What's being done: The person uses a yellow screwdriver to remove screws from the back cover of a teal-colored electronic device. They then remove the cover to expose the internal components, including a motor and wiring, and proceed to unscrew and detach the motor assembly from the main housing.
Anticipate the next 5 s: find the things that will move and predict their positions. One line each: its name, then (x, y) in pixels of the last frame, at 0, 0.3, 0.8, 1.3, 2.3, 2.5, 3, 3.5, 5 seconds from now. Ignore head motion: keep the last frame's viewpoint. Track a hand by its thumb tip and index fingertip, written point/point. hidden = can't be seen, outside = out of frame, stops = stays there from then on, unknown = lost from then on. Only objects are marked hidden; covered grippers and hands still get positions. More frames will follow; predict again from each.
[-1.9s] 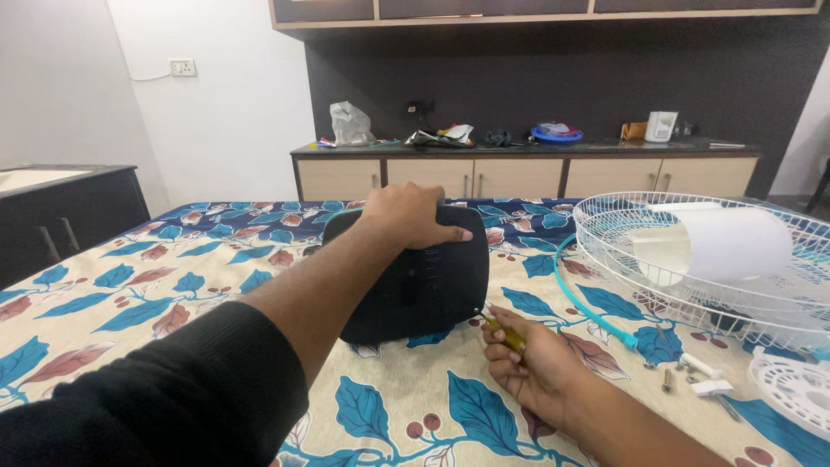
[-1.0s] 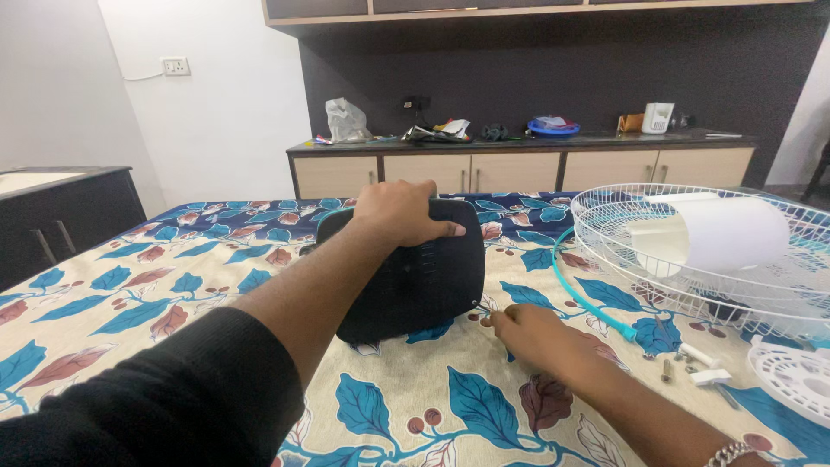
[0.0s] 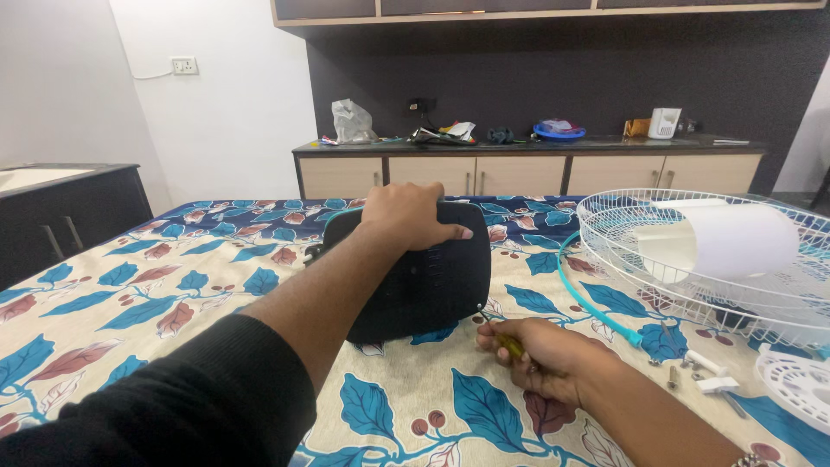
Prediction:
yellow screwdriver: (507, 341) (507, 341) (513, 345) (496, 317) (494, 297) (496, 298) (494, 299) (515, 295) (514, 284)
left hand: (470, 239)/(432, 207) (471, 240)/(432, 207) (470, 239)/(431, 206) (468, 240)/(431, 206) (471, 241)/(433, 206) (470, 241)/(433, 205) (471, 240)/(435, 203) (465, 238)/(445, 195) (481, 316)/(477, 290)
right hand: (497, 327)/(485, 336) (497, 327)/(484, 335) (496, 325)/(482, 330) (493, 326)/(491, 310) (481, 317)/(485, 317) (483, 317)/(484, 313) (481, 320)/(492, 313) (497, 304)/(500, 301) (521, 283)/(504, 288)

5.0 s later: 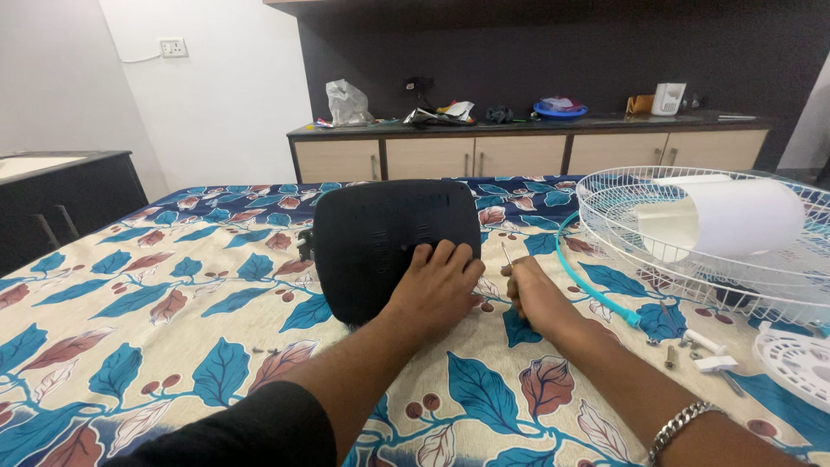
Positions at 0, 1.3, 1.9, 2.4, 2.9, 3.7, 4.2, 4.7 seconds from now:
yellow screwdriver: (511, 267) (509, 271) (507, 278) (503, 277) (498, 278) (512, 261) (524, 253) (521, 259)
black vented cover: (398, 248) (398, 248) (398, 248) (398, 248) (398, 248) (414, 247) (424, 241) (423, 249)
left hand: (477, 300)/(473, 274) (480, 272)/(466, 262) (346, 248)/(337, 252) (244, 334)/(247, 328) (278, 349)/(274, 342) (349, 283)/(330, 264) (363, 271)/(339, 268) (354, 264)/(344, 278)
right hand: (518, 266)/(501, 271) (497, 274)/(493, 280) (496, 289)/(490, 290) (492, 289)/(490, 292) (485, 289)/(484, 295) (492, 261)/(485, 257) (500, 258)/(492, 256) (484, 268)/(494, 274)

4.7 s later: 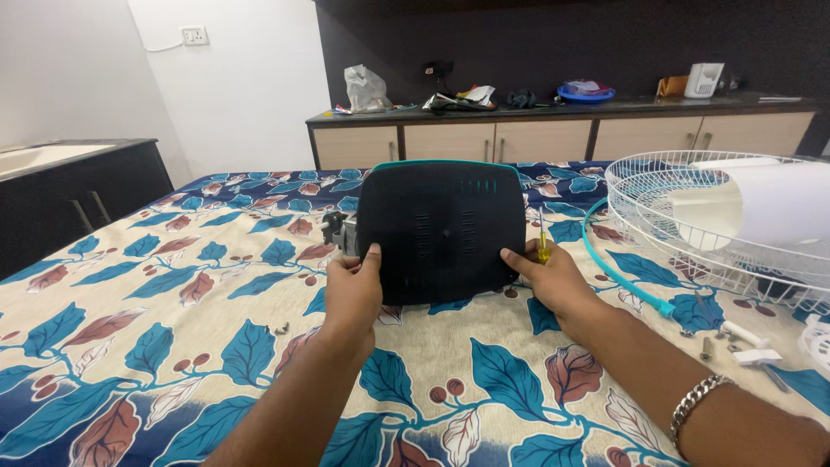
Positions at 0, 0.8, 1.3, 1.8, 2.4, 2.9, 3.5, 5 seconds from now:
yellow screwdriver: (543, 245) (554, 271) (548, 287) (548, 285) (545, 285) (545, 289) (544, 290) (541, 282)
black vented cover: (444, 233) (447, 306) (454, 360) stops
left hand: (374, 248)/(364, 262) (338, 316)/(343, 304) (274, 303)/(279, 284) (268, 342)/(257, 315) (284, 336)/(282, 327) (283, 344)/(280, 340) (338, 322)/(334, 323) (365, 365)/(334, 343)
right hand: (505, 254)/(515, 260) (523, 296)/(521, 288) (525, 306)/(519, 303) (512, 293)/(515, 292) (507, 296)/(515, 297) (508, 297)/(511, 300) (511, 301)/(513, 303) (521, 317)/(521, 307)

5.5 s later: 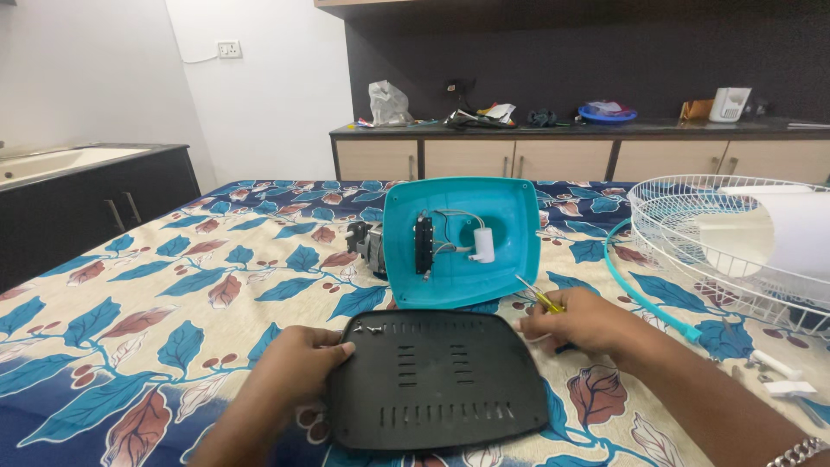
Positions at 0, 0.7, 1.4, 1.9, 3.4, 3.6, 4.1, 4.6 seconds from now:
yellow screwdriver: (546, 301) (545, 298) (540, 299) (544, 300) (536, 282) (538, 283) (521, 298) (510, 303)
black vented cover: (436, 375) (192, 373) (134, 381) (134, 383) (155, 378) stops
small metal screw: (359, 328) (192, 319) hidden hidden hidden hidden hidden hidden
bunch of small screws: (375, 331) (195, 322) hidden hidden (120, 338) stops
left hand: (349, 349)/(347, 350) (134, 333)/(143, 328) (142, 332)/(112, 319) (126, 328)/(115, 326) (465, 277)/(467, 248) (473, 275)/(467, 265) (472, 283)/(468, 273) (472, 286)/(468, 277)
right hand: (521, 327)/(538, 333) (515, 305)/(530, 325) (511, 302)/(530, 323) (517, 307)/(536, 330) (520, 288)/(519, 276) (520, 287)/(527, 276) (504, 302)/(518, 295) (495, 312)/(502, 293)

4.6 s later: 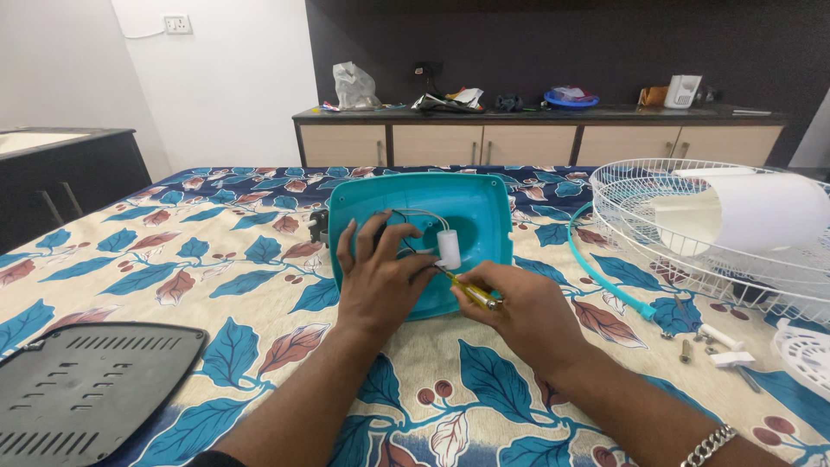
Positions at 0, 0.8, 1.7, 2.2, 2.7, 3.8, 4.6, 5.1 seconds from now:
white wired capacitor: (449, 248) (449, 248) (449, 248) (449, 248) (449, 248) (449, 248) (449, 248) (437, 283)
right hand: (456, 302)/(463, 282) (440, 292)/(442, 277) (449, 303)/(433, 273) (468, 285)/(462, 283) (422, 298)/(454, 315) (456, 285)/(459, 295) (460, 284)/(442, 275) (432, 289)/(432, 267)

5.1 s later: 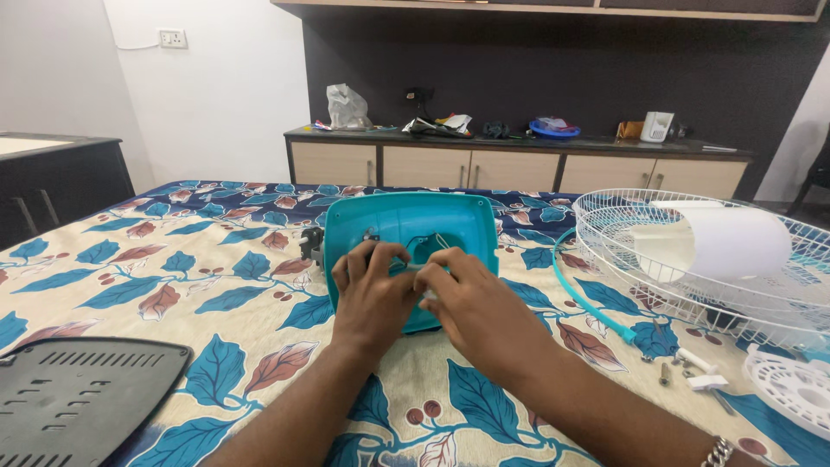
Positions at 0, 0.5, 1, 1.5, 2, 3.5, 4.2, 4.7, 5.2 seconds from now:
white wired capacitor: (428, 301) (432, 292) (437, 283) stops
left hand: (416, 289)/(421, 287) (419, 295)/(420, 281) (418, 294)/(417, 275) (424, 299)/(414, 274) (421, 297)/(413, 278) (419, 291)/(418, 283) (413, 289)/(414, 275) stops
right hand: (424, 307)/(424, 285) (436, 312)/(424, 294) (434, 334)/(431, 310) (430, 344)/(432, 317) (433, 345)/(423, 313) (426, 341)/(421, 306) (432, 337)/(414, 323) (429, 336)/(416, 322) (429, 327)/(416, 297)

